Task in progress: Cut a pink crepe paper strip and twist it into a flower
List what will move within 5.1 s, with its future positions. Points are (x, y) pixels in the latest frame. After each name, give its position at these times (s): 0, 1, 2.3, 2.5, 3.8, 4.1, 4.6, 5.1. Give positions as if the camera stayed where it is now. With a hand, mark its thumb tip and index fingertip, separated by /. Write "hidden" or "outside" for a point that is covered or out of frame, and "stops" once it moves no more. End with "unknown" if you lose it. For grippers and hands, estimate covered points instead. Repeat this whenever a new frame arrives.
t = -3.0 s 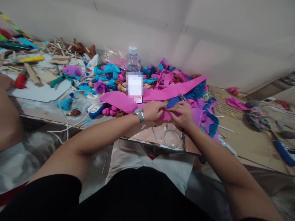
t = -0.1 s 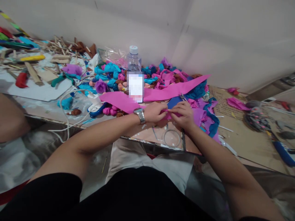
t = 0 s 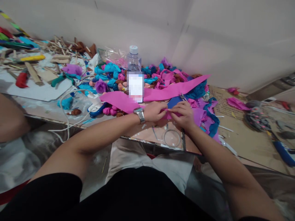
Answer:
left hand: (166, 112)/(166, 113) (166, 111)/(166, 113) (164, 108)/(162, 110) (169, 110)/(165, 113) (166, 109)/(165, 112) (164, 106)/(165, 109) (166, 111)/(168, 113) (162, 106)/(165, 106)

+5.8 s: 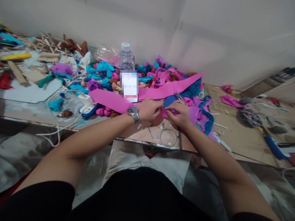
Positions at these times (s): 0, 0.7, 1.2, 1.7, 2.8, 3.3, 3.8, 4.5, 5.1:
left hand: (159, 110)/(163, 110) (162, 107)/(160, 108) (155, 98)/(154, 101) (159, 111)/(159, 112) (163, 110)/(163, 112) stops

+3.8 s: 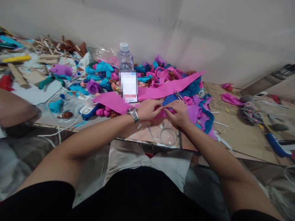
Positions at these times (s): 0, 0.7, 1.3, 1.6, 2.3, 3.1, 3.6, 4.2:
right hand: (164, 109)/(163, 109) (164, 109)/(165, 109) (165, 110)/(165, 111) (165, 110)/(165, 110) (165, 110)/(165, 111) (165, 109)/(165, 110) (165, 109)/(165, 109) (165, 108)/(166, 102)

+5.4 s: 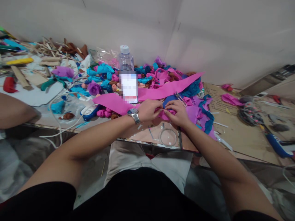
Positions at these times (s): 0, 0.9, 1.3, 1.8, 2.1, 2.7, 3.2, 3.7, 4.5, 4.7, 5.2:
right hand: (164, 111)/(165, 111) (168, 107)/(166, 111) (169, 106)/(168, 110) (168, 109)/(168, 110) (165, 119)/(166, 117) (170, 120)/(167, 113) (179, 109)/(175, 109) (174, 105)/(172, 104) (164, 113)/(164, 114) stops

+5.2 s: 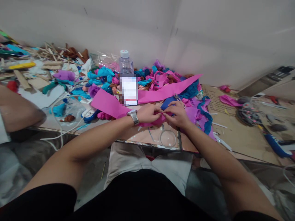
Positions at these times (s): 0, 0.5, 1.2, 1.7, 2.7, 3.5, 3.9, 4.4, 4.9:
pink crepe paper strip: (124, 112) (143, 124) (145, 124) (146, 124) (148, 124) stops

